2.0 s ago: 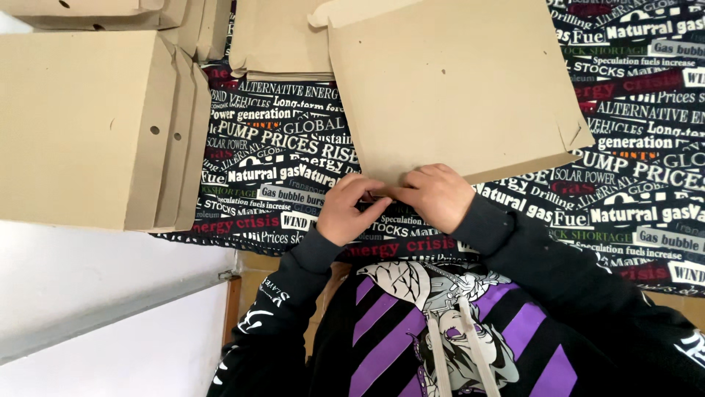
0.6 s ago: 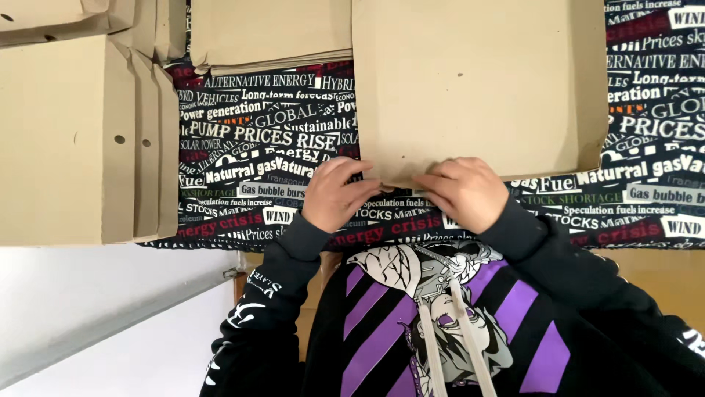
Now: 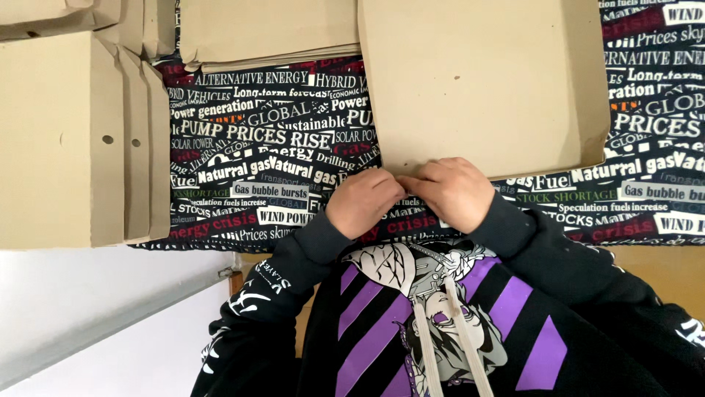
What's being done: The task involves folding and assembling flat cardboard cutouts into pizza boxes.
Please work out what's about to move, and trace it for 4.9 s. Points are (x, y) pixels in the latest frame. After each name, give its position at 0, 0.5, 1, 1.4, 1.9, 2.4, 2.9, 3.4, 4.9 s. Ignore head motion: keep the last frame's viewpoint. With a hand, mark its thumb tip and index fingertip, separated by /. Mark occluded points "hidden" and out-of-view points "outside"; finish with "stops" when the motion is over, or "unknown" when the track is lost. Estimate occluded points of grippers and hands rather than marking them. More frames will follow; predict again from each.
cardboard pizza box base: (476, 77) (487, 79) (516, 88) (528, 100) (531, 106) (537, 107) (548, 106) (543, 108) outside
left hand: (400, 185)/(396, 190) (392, 180)/(397, 167) (428, 163)/(421, 159) (373, 174)/(396, 165) (403, 190)/(411, 185) (431, 191)/(425, 192) (421, 180)/(423, 168) (426, 221)/(425, 203) (398, 184)/(404, 176)
right hand: (410, 189)/(402, 182) (452, 204)/(447, 202) (606, 184)/(584, 177) (536, 187)/(537, 158) (445, 195)/(437, 186) (440, 193)/(439, 190) (454, 206)/(449, 201) (459, 206)/(451, 197) (512, 79)/(507, 79)

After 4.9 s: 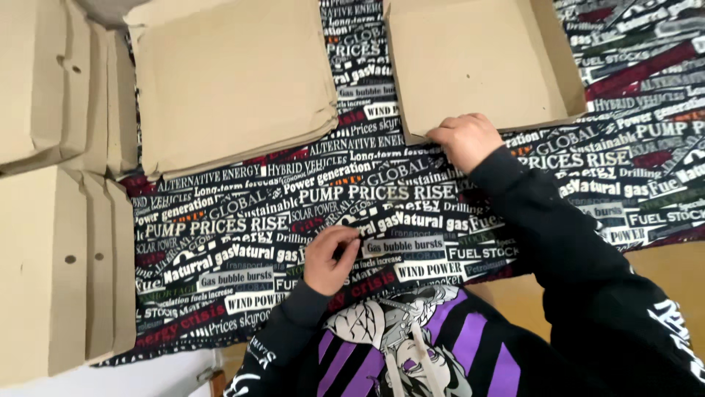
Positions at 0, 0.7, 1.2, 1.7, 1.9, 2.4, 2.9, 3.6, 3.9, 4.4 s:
cardboard pizza box base: (480, 64) outside (446, 79) stops
cardboard pizza box lid with holes: (233, 79) (233, 79) (233, 79) (222, 62) (226, 60) (306, 156) (292, 171) (300, 169) (305, 167) (310, 164)
left hand: (356, 243)/(360, 235) (336, 222)/(336, 211) (297, 134)/(279, 106) (292, 118)/(288, 107) (299, 117)/(299, 109) (300, 250)/(316, 242) (320, 277)/(320, 275) (318, 276)/(312, 278) (309, 277)/(307, 275) (311, 271)/(314, 274)
right hand: (436, 139)/(432, 139) (430, 111)/(427, 79) (424, 158)/(423, 126) (424, 155)/(422, 125) (425, 156)/(423, 125) (362, 255)/(349, 223) (336, 268)/(334, 259) (339, 254)/(340, 251) (337, 255)/(338, 251) (333, 265)/(327, 262)

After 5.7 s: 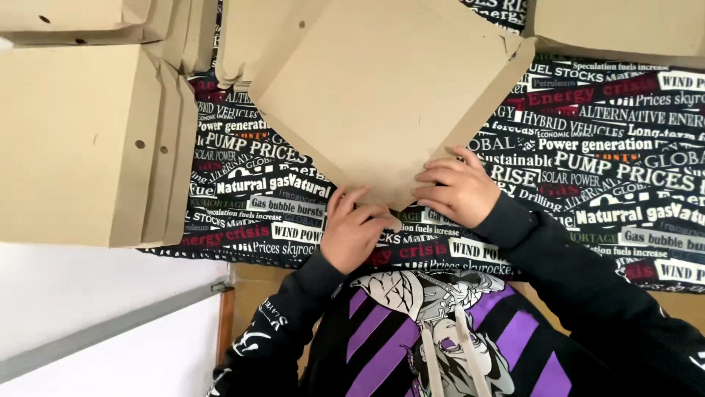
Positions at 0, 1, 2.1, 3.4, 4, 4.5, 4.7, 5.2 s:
cardboard pizza box lid with holes: (386, 88) (440, 99) (400, 94) (396, 95) (393, 112) (385, 88) stops
left hand: (389, 213)/(394, 212) (372, 212)/(363, 216) (413, 229)/(414, 209) (404, 218)/(390, 194) (346, 202)/(307, 179) (265, 136)/(228, 116) (311, 167)/(312, 152) (342, 195)/(341, 191)
right hand: (417, 198)/(416, 190) (396, 209)/(388, 203) (437, 212)/(430, 182) (399, 208)/(404, 204) (382, 213)/(385, 209) (441, 207)/(437, 188) (438, 200)/(435, 179) (391, 184)/(387, 179)

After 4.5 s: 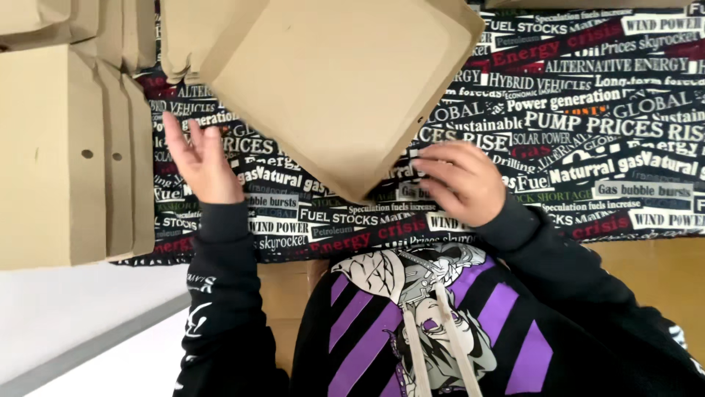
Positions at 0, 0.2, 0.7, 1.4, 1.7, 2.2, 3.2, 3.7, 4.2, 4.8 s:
cardboard pizza box base: (573, 3) (573, 3) (573, 3) (573, 3) (573, 3) (573, 3) (573, 3) outside (551, 109) (430, 61)
cardboard pizza box lid with holes: (342, 72) (334, 77) (342, 75) (343, 74) (344, 74) (347, 74) (342, 225) (322, 222) (247, 199) (581, 111)
left hand: (226, 135)/(183, 119) (278, 163)/(276, 148) (315, 188)/(313, 184) (325, 195)/(318, 197) (333, 194)/(324, 195) (349, 202)/(336, 194) (199, 210)/(213, 191) (178, 230)/(181, 200) (226, 169)/(226, 143) (465, 144)/(447, 106)
right hand: (415, 190)/(409, 171) (413, 182)/(406, 162) (365, 170)/(360, 166) (360, 171)/(359, 167) (359, 175)/(359, 173) (357, 190)/(354, 188) (542, 75)/(522, 22) (538, 45)/(526, 49) (560, 218)/(534, 184) (674, 165)/(687, 137)

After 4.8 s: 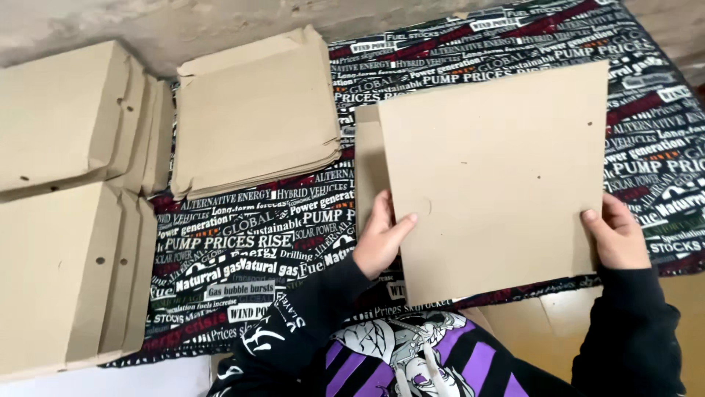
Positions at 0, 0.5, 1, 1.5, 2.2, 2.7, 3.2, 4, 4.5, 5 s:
cardboard pizza box lid with holes: (498, 182) (438, 179) (441, 159) (438, 164) (437, 160) (436, 166) (437, 171) (437, 169) (440, 165) (432, 173)
left hand: (407, 214)/(392, 189) (350, 191)/(343, 172) (357, 162)/(349, 153) (381, 112)/(374, 94) (401, 84)/(379, 97) (398, 91)/(374, 106) (440, 81)/(415, 98) (508, 76)/(490, 83) (525, 72)/(503, 85) (501, 98)/(485, 85)
right hand: (584, 214)/(588, 192) (522, 206)/(536, 179) (515, 178)/(527, 159) (516, 186)/(529, 166) (521, 188)/(539, 162) (516, 182)/(521, 168) (511, 188)/(525, 166) (512, 195)/(534, 168) (519, 197)/(546, 164) (512, 191)/(530, 167)

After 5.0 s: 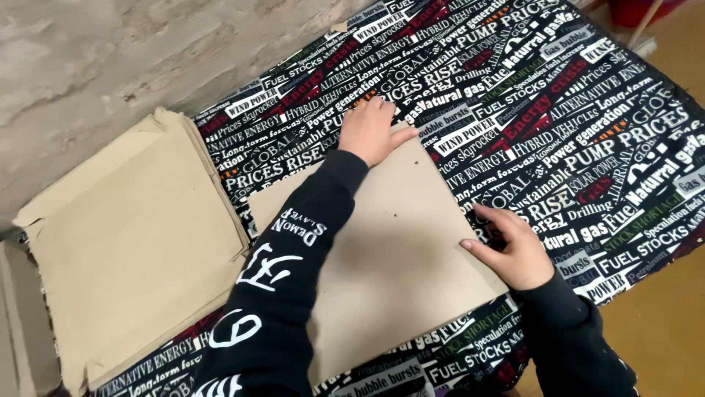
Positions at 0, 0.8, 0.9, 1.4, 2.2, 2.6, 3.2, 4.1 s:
cardboard pizza box lid with holes: (372, 248) (381, 208) (381, 208) (362, 194) outside outside outside outside
left hand: (415, 136)/(392, 121) (287, 331)/(295, 306) (292, 336)/(299, 309) outside/(244, 393) outside outside outside (226, 285)/(216, 266)
right hand: (466, 244)/(475, 205) (466, 230)/(466, 209) (467, 227)/(467, 207) (488, 240)/(469, 214) (325, 347)/(307, 318) (327, 348)/(307, 322) (370, 337)/(358, 309) (382, 317)/(373, 298)

